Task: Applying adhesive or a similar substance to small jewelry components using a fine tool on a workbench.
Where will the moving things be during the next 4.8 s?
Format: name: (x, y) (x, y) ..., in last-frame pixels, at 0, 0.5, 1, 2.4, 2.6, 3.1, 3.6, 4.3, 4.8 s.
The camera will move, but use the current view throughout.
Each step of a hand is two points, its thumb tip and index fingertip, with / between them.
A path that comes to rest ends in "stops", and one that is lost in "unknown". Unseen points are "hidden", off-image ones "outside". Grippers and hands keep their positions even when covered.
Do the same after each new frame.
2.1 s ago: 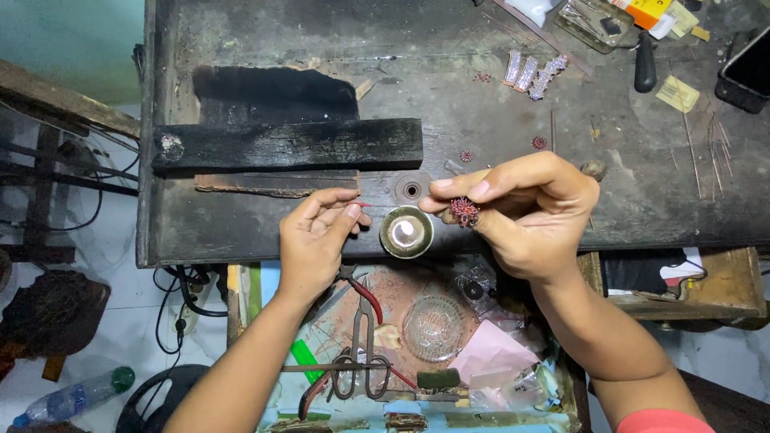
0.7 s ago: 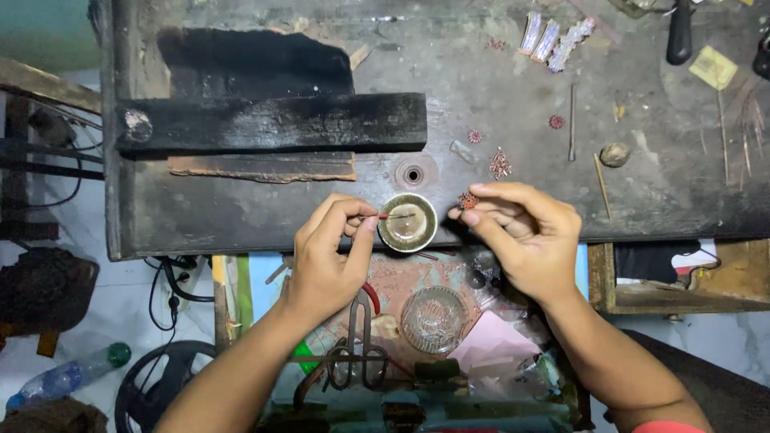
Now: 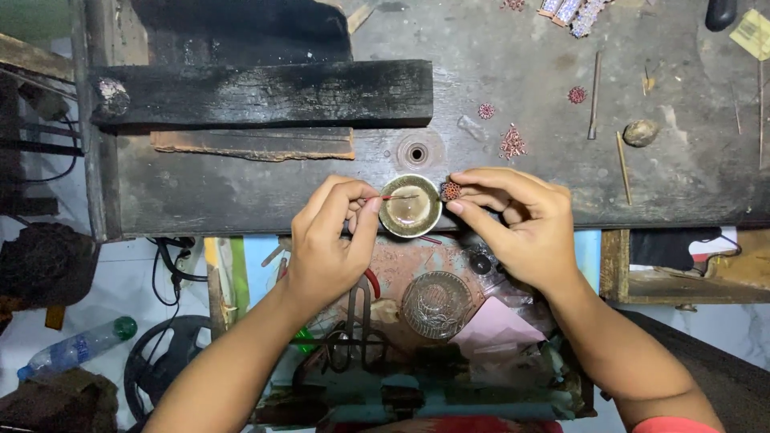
thin red-handled applicator needle: (390, 197) (391, 198) (393, 200) (407, 220) stops
red beaded jewelry piece: (450, 191) (448, 193) (448, 193) (441, 208) stops
left hand: (372, 198)/(376, 198) (374, 199)/(378, 202) (374, 199)/(380, 202) (388, 220)/(395, 218) stops
right hand: (453, 202)/(459, 178) (451, 203)/(456, 183) (451, 204)/(457, 184) (445, 214)/(446, 200) stops

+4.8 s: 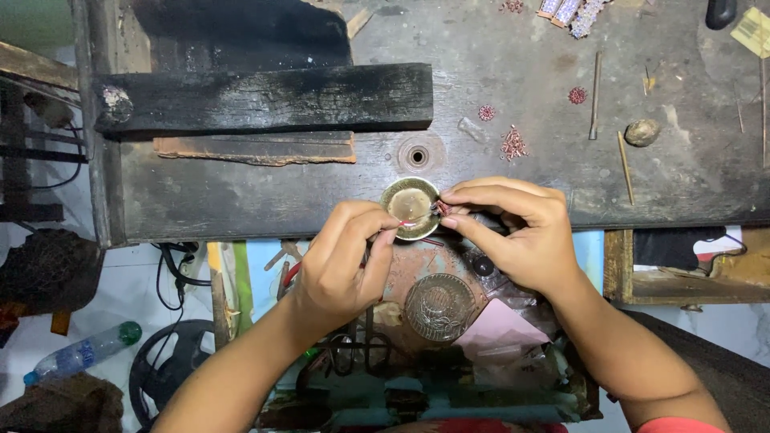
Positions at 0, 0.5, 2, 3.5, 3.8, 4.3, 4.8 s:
thin red-handled applicator needle: (407, 223) (390, 205) (404, 220) (406, 220) (393, 214) (387, 210) (382, 210)
left hand: (392, 225)/(399, 223) (371, 205)/(375, 208) (389, 224)/(394, 219) (391, 222)/(396, 217) (371, 214)/(382, 217) (368, 207)/(371, 216) (363, 205)/(366, 216)

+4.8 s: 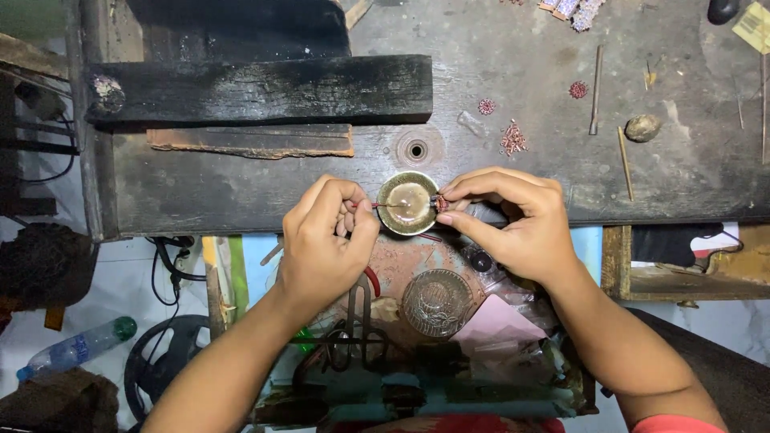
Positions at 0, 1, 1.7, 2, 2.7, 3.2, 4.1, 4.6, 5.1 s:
thin red-handled applicator needle: (380, 204) (401, 214) (401, 215) (385, 206) (389, 199) (393, 199) (393, 199) (394, 211) (399, 216)
red beaded jewelry piece: (440, 203) (439, 209) (438, 209) (442, 202) (450, 187) (448, 191) (445, 194) (441, 202) (440, 208)
left hand: (360, 199)/(364, 210) (387, 217)/(389, 214) (387, 217)/(392, 215) (367, 205)/(374, 210) (372, 198)/(376, 202) (375, 198)/(380, 203) (375, 200)/(379, 202) (377, 209)/(382, 209) (381, 212)/(388, 212)
right hand: (438, 211)/(449, 202) (436, 215)/(446, 204) (436, 214)/(445, 205) (443, 211)/(450, 198) (453, 192)/(458, 183) (450, 198)/(458, 186) (449, 200)/(454, 189) (446, 206)/(445, 196) (447, 207)/(441, 202)

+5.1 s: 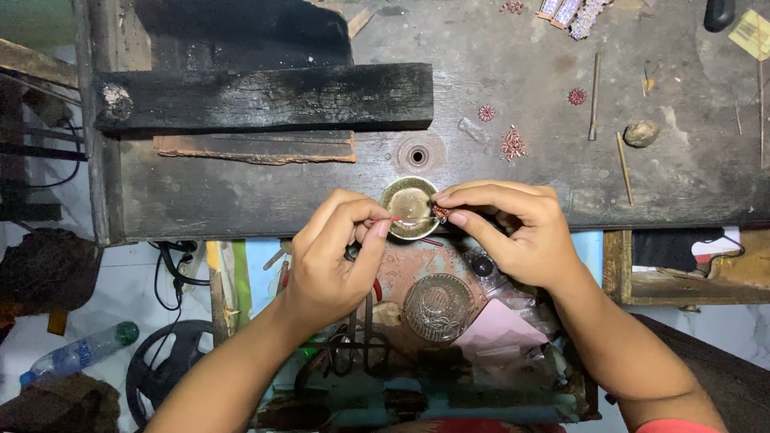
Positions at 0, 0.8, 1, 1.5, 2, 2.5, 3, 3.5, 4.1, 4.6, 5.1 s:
thin red-handled applicator needle: (401, 220) (404, 221) (404, 221) (403, 222) (404, 223) (393, 213) (388, 202) (391, 200) (393, 200) (381, 207) (386, 209)
left hand: (383, 216)/(390, 217) (388, 221)/(396, 219) (390, 222)/(395, 218) (391, 224)/(398, 220) (391, 226)/(398, 222) (375, 214)/(384, 213) (369, 202)/(373, 207) (371, 200)/(377, 203) (374, 202)/(378, 204) (361, 202)/(364, 210) (365, 205)/(368, 214)

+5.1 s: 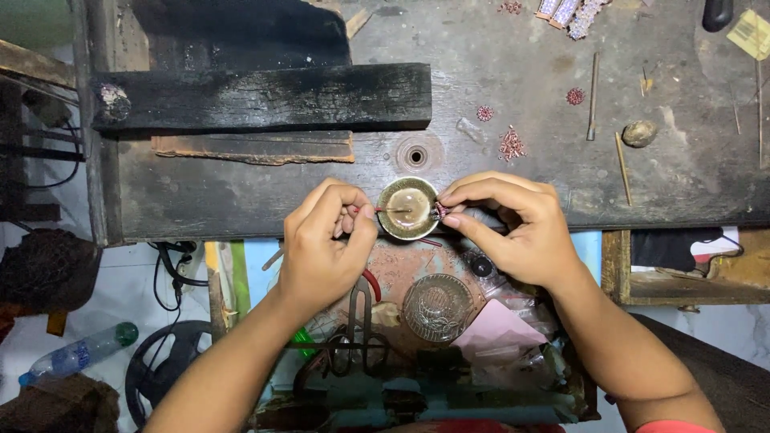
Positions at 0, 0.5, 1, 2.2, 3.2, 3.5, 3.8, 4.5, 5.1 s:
thin red-handled applicator needle: (384, 209) (404, 223) (404, 223) (390, 203) (394, 212) (401, 221) stops
left hand: (363, 206)/(366, 215) (384, 228)/(394, 223) (390, 228)/(395, 223) (372, 204)/(374, 207) (378, 212)/(383, 212) (385, 221)/(390, 219) stops

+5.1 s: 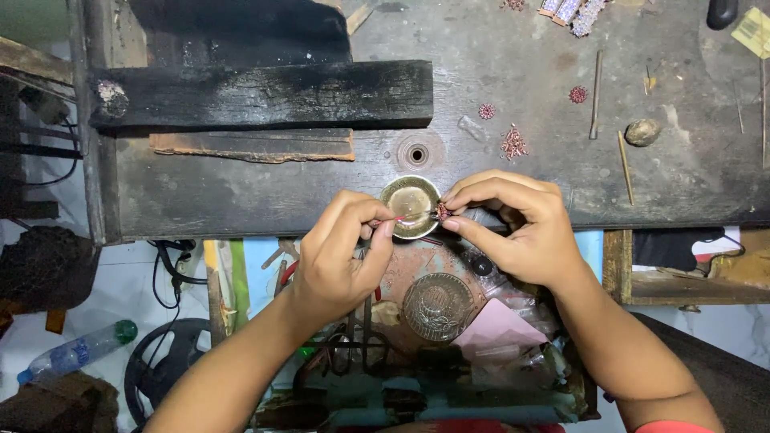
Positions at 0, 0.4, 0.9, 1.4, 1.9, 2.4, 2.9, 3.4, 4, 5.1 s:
thin red-handled applicator needle: (403, 218) (402, 219) (403, 220) (386, 211) (393, 209) (394, 216) (390, 219) (389, 221) (385, 223) (382, 224)
red beaded jewelry piece: (442, 212) (441, 212) (441, 213) (442, 214) (450, 210) (463, 221) (456, 214) (453, 202) (456, 203) (450, 196)
left hand: (388, 220)/(393, 218) (387, 218)/(392, 216) (388, 222)/(393, 220) (368, 211)/(372, 214) (376, 211)/(380, 211) (379, 206)/(372, 201) (373, 206)/(369, 201) (372, 206)/(368, 201) (358, 201)/(360, 197) (355, 198)/(357, 191)
right hand: (443, 216)/(451, 210) (442, 217)/(451, 211) (442, 219)/(450, 216) (444, 220)/(452, 220) (450, 220)/(461, 207) (466, 222)/(511, 216) (464, 216)/(528, 201) (462, 205)/(530, 189) (463, 208)/(529, 197) (452, 198)/(517, 193)

